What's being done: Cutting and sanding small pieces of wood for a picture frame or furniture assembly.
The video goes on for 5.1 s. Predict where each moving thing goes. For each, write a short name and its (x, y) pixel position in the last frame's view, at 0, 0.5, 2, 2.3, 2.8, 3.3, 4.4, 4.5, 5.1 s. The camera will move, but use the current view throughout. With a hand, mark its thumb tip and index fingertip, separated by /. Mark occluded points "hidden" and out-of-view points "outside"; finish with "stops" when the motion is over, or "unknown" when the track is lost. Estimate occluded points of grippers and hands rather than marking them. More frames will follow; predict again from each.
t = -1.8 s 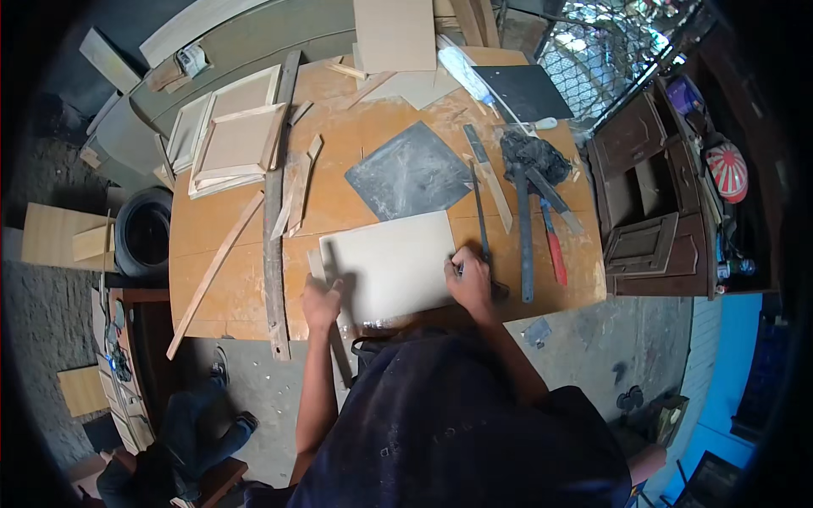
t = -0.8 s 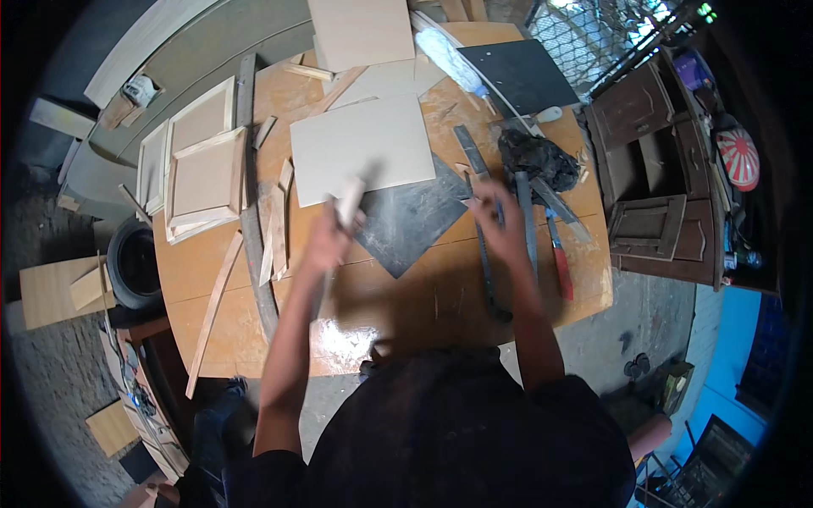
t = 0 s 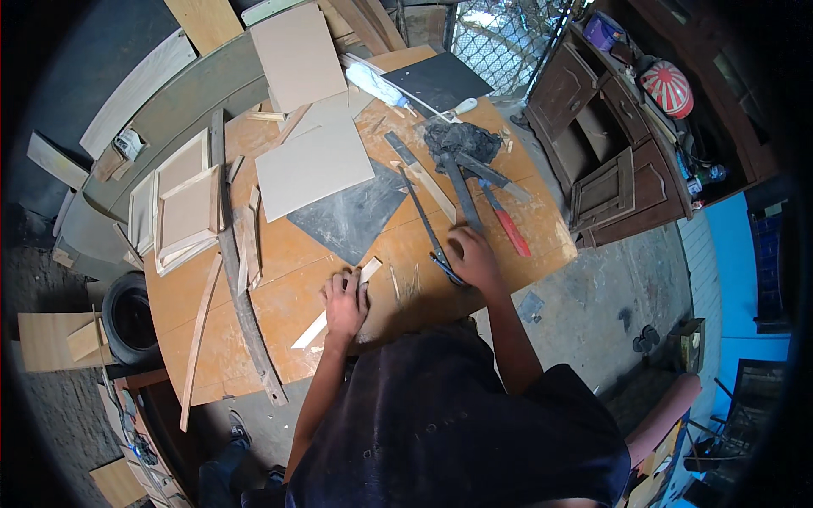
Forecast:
short pale wooden strip: (337, 304) (335, 304) (389, 320) (371, 351) stops
steel ruler: (467, 210) (467, 210) (427, 305) (412, 304) (394, 309) (394, 309) (394, 318) stops
left hand: (364, 286)/(357, 270) (364, 286)/(357, 270) (396, 324)/(393, 304) (393, 329)/(391, 310) (385, 323)/(390, 297) (386, 330)/(394, 308) (390, 318)/(393, 299) stops
right hand: (448, 247)/(451, 237) (440, 267)/(448, 264) (425, 345)/(427, 344) (408, 348)/(417, 336) (390, 354)/(399, 332) stops

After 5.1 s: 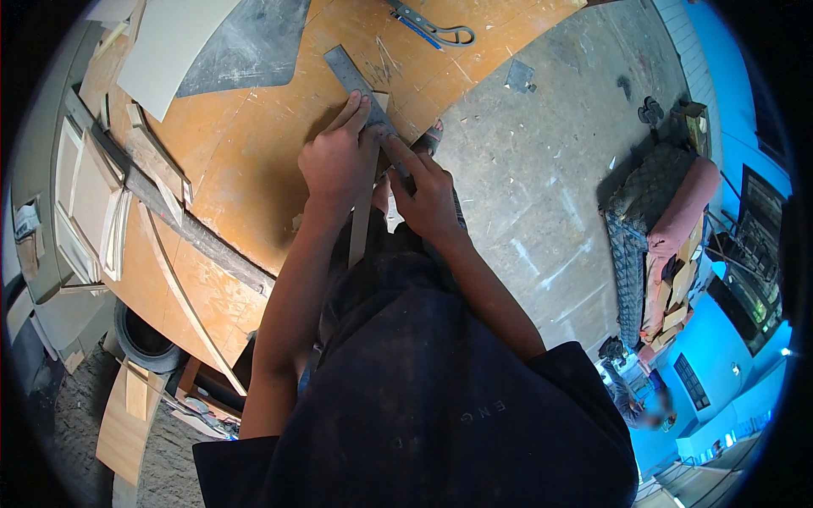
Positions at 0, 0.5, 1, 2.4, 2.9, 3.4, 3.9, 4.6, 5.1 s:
short pale wooden strip: (366, 188) (367, 183) (366, 184) (365, 188) (367, 187) (366, 122) (302, 107) (259, 128) (364, 139)
blue pen: (417, 30) (417, 30) (403, 32) (417, 154) (428, 182) (498, 38) outside hidden hidden
steel ruler: (380, 127) (387, 136) (391, 135) (388, 134) (386, 125) (450, 5) outside outside outside
narrow hand saw with loop handle: (406, 14) (406, 14) (406, 14) (406, 14) (406, 14) (406, 14) (406, 14) outside (398, 133)
left hand: (374, 127)/(366, 104) (376, 126)/(367, 102) (377, 127)/(368, 103) (376, 127)/(367, 104) (379, 129)/(365, 100) (372, 129)/(359, 99) (313, 119)/(284, 88) (278, 138)/(238, 110) (372, 148)/(361, 120)
right hand: (394, 176)/(392, 138) (435, 90)/(444, 69) (410, 48)/(425, 42) (401, 142)/(409, 144) (406, 178)/(417, 153) (473, 54)/(486, 32) (454, 16)/outside (414, 29)/(427, 18) (428, 171)/(432, 184)

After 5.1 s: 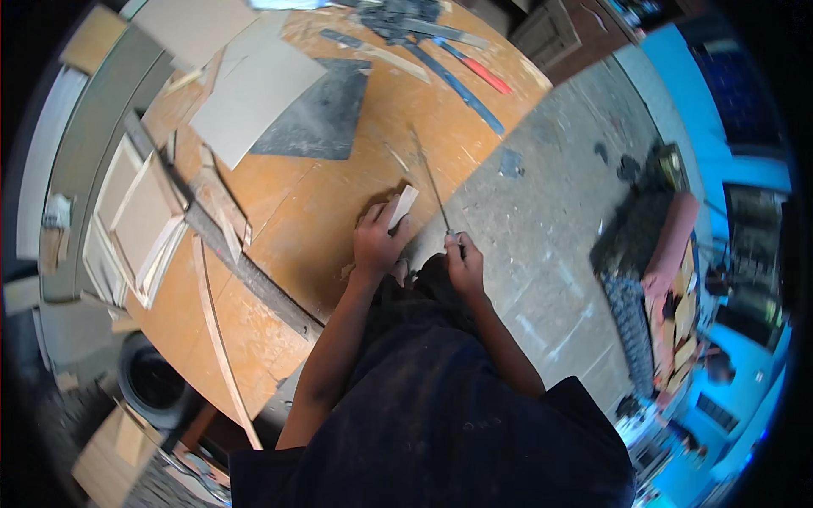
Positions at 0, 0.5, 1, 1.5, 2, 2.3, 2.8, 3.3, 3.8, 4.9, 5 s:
short pale wooden strip: (399, 211) (385, 227) (373, 248) (378, 243) (381, 244) (382, 243) (386, 244) (392, 242) hidden hidden hidden
narrow hand saw with loop handle: (436, 193) (464, 253) (422, 278) (402, 276) (388, 272) (388, 270) (387, 263) stops
left hand: (405, 218)/(397, 195) (390, 237)/(384, 215) (376, 256)/(370, 237) (374, 235)/(363, 208) (375, 240)/(359, 207) (376, 240)/(361, 207) (380, 242)/(365, 209) (386, 240)/(367, 207) unknown
right hand: (447, 237)/(449, 249) (456, 292)/(452, 302) (424, 314)/(423, 318) (403, 316)/(402, 318) (390, 322)/(387, 316) (390, 321)/(389, 311) (392, 314)/(387, 308) (398, 314)/(387, 316) (400, 313)/(392, 312) stops

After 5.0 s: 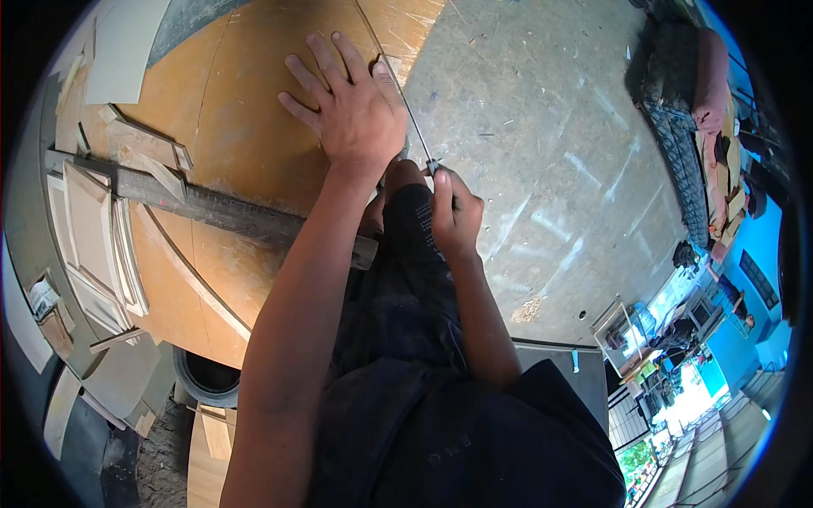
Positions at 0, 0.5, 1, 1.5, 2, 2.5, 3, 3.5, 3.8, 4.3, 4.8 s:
narrow hand saw with loop handle: (404, 99) (405, 88) (397, 78) (400, 87) (412, 107) (402, 82) (410, 77) (407, 90) (406, 88) (401, 79) (399, 75)
right hand: (434, 168)/(428, 167) (436, 160)/(429, 158) (435, 153)/(427, 156) (430, 157)/(423, 159) (445, 170)/(430, 171) (441, 152)/(426, 155) (437, 147)/(425, 150) (439, 153)/(426, 155) (436, 152)/(425, 155) stops

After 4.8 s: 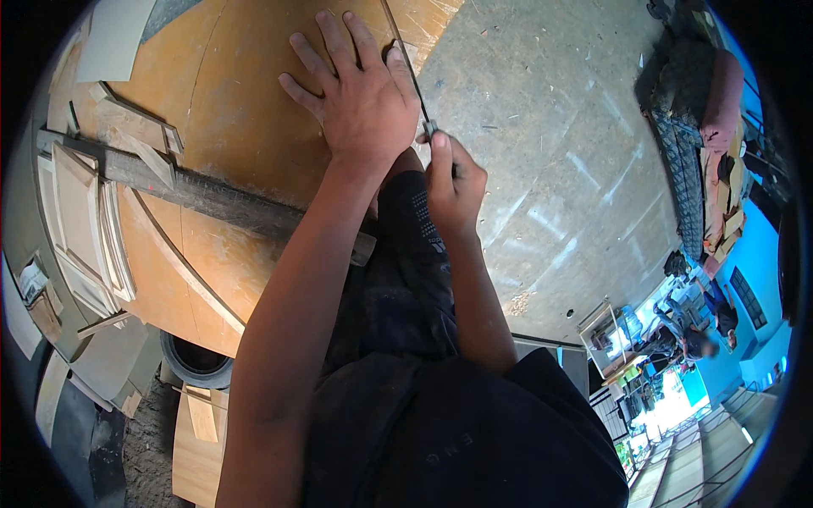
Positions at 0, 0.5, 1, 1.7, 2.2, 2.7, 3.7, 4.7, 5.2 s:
narrow hand saw with loop handle: (408, 62) (415, 82) (405, 51) (417, 84) (413, 64) (427, 101) (419, 92) stops
right hand: (436, 142)/(423, 147) (440, 149)/(429, 153) (436, 134)/(423, 137) (443, 156)/(430, 158) (442, 145)/(429, 144) (454, 170)/(438, 168) (449, 163)/(437, 160) (456, 167)/(440, 167) (447, 164)/(439, 161)

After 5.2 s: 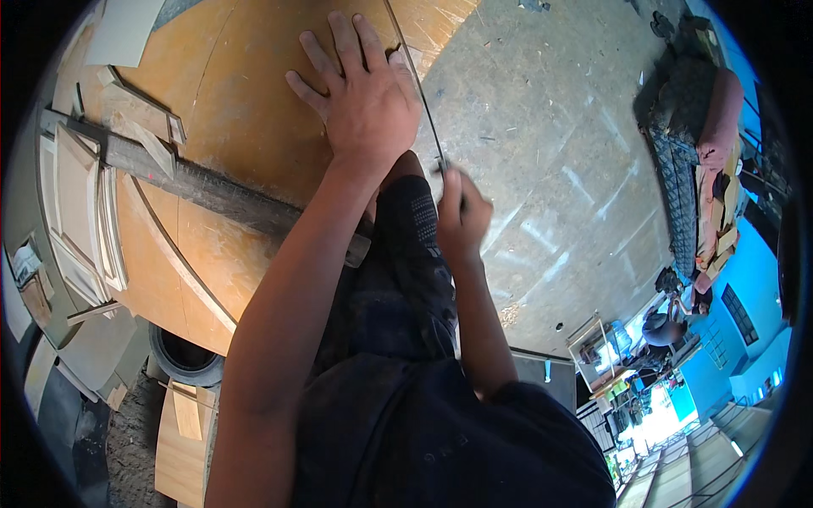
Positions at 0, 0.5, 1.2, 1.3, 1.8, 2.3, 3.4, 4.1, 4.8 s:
narrow hand saw with loop handle: (423, 98) (425, 105) (408, 67) (429, 125) (425, 111) (433, 129) (437, 147) (405, 64) (404, 70)
right hand: (443, 171)/(435, 168) (443, 179)/(434, 176) (436, 145)/(425, 147) (448, 194)/(436, 193) (445, 183)/(429, 189) (449, 193)/(436, 202) (447, 205)/(437, 221) (431, 140)/(425, 158) (430, 139)/(422, 162)

